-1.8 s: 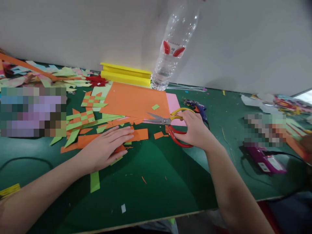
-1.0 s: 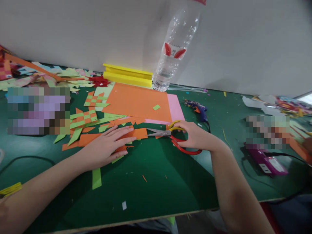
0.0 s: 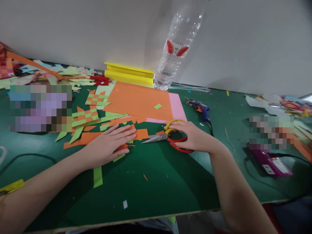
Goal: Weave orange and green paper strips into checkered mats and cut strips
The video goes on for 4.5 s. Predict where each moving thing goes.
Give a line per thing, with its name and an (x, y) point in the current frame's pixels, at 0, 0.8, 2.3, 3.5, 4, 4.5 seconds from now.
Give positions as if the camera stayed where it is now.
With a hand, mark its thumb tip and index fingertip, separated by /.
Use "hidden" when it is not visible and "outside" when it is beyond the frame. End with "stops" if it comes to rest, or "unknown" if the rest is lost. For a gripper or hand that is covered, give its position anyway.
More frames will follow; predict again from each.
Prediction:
scissors with red and yellow handles: (167, 136) (166, 137) (165, 136) (160, 139) (158, 141) (158, 141)
wide orange paper strip: (126, 136) (126, 136) (131, 137) stops
left hand: (129, 151)/(139, 136) (130, 153)/(138, 134) (122, 141)/(134, 140) (115, 141)/(137, 134) (114, 141)/(136, 134) (116, 141)/(137, 134)
right hand: (174, 142)/(166, 134) (173, 143)/(166, 135) (172, 144)/(166, 135) (168, 147)/(160, 136) (166, 149)/(159, 139) (166, 149)/(159, 141)

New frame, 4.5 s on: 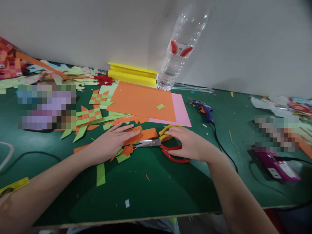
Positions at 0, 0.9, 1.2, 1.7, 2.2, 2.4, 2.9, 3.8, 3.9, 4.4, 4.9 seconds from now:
scissors with red and yellow handles: (160, 142) (167, 139) (163, 139) (164, 139) (164, 141) (163, 141) (162, 142) (163, 139) (163, 139) (160, 141) (159, 142)
left hand: (119, 140)/(140, 133) (128, 142)/(137, 136) (127, 141)/(138, 134) (125, 139)/(137, 134) (125, 139)/(137, 134) (126, 140)/(137, 135) (125, 139)/(137, 134) (119, 137)/(137, 135) stops
right hand: (169, 149)/(162, 141) (175, 147)/(168, 135) (171, 148)/(164, 135) (171, 146)/(165, 135) (171, 149)/(165, 138) (170, 148)/(164, 138) (170, 151)/(165, 140) (171, 148)/(165, 137) (171, 148)/(164, 136) (167, 149)/(162, 138) (166, 151)/(161, 139)

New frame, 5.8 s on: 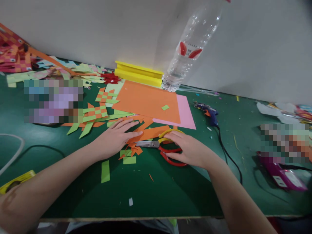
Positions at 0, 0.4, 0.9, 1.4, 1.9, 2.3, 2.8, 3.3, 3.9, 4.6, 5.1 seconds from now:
scissors with red and yellow handles: (159, 144) (156, 145) (155, 145) (155, 146) (157, 145) (156, 145) (154, 145) (153, 145) (150, 146) (147, 148) (145, 152)
left hand: (125, 136)/(141, 134) (127, 136)/(141, 134) (128, 135)/(141, 134) (125, 133)/(140, 132) (123, 131)/(135, 132) (124, 131)/(136, 130) (124, 132)/(136, 130) (125, 134)/(136, 137) stops
right hand: (166, 154)/(161, 140) (164, 155)/(160, 141) (163, 155)/(159, 142) (164, 156)/(159, 141) (165, 154)/(160, 140) (164, 154)/(159, 141) (161, 154)/(158, 141) (162, 154)/(157, 140) (159, 156)/(156, 141) (156, 157)/(152, 142) (155, 159)/(151, 144)

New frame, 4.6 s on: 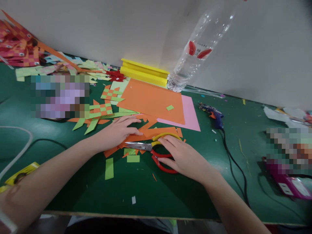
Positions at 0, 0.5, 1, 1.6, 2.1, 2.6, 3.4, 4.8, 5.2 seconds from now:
scissors with red and yellow handles: (151, 148) (149, 151) (159, 150) (185, 119) stops
wide orange paper strip: (142, 135) (142, 135) (141, 134) (143, 134) (145, 135) (147, 134) (147, 140) (146, 133) (147, 133)
left hand: (129, 131)/(140, 136) (131, 131)/(140, 136) (131, 127)/(138, 123) (136, 139)/(139, 132) (136, 138)/(139, 135) (138, 139)/(144, 128) (133, 133)/(144, 128) (131, 128)/(136, 125) (137, 137)/(140, 129)
right hand: (159, 157)/(156, 142) (159, 159)/(155, 144) (169, 156)/(164, 142) (189, 124)/(192, 117) (168, 141)/(164, 134) (169, 139)/(165, 136) (165, 145)/(161, 137) (169, 142)/(164, 140) (169, 140)/(164, 136)

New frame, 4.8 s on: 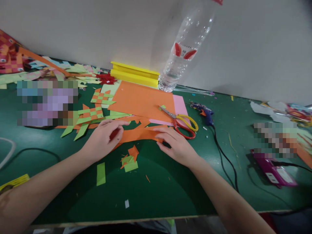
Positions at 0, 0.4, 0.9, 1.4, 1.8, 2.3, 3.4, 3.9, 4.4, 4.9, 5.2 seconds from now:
wide orange paper strip: (137, 134) (138, 134) (139, 134) (139, 134) (139, 132) (139, 134) (139, 133) (130, 137) (130, 134) stops
left hand: (121, 130)/(127, 126) (128, 138)/(132, 131) (129, 141)/(134, 131) (130, 139)/(132, 129) (127, 137)/(131, 130) (128, 138)/(131, 130) (127, 137)/(135, 130) (129, 140)/(132, 136) (127, 137)/(128, 136) (127, 139)/(128, 138) (128, 140)/(128, 140)
right hand: (160, 142)/(155, 140) (160, 139)/(155, 136) (162, 136)/(161, 138) (166, 134)/(165, 136) (162, 137)/(161, 130) (157, 140)/(156, 132) (159, 136)/(157, 137) (142, 139)/(135, 141) (139, 140)/(139, 131) (140, 140)/(142, 133) (141, 138)/(141, 137)

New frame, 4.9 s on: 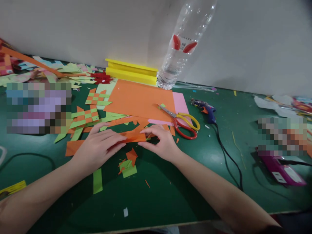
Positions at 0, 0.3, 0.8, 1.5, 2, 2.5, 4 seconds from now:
left hand: (124, 143)/(126, 141) (125, 144)/(125, 143) (127, 144)/(125, 142) (126, 144)/(123, 146) (126, 142)/(121, 145) (125, 143)/(128, 141) (129, 148)/(124, 151)
right hand: (138, 143)/(140, 136) (139, 141)/(139, 139) (141, 138)/(140, 140) (140, 138)/(140, 139) (141, 137)/(140, 140) (140, 144)/(136, 145) (145, 142)/(147, 144)

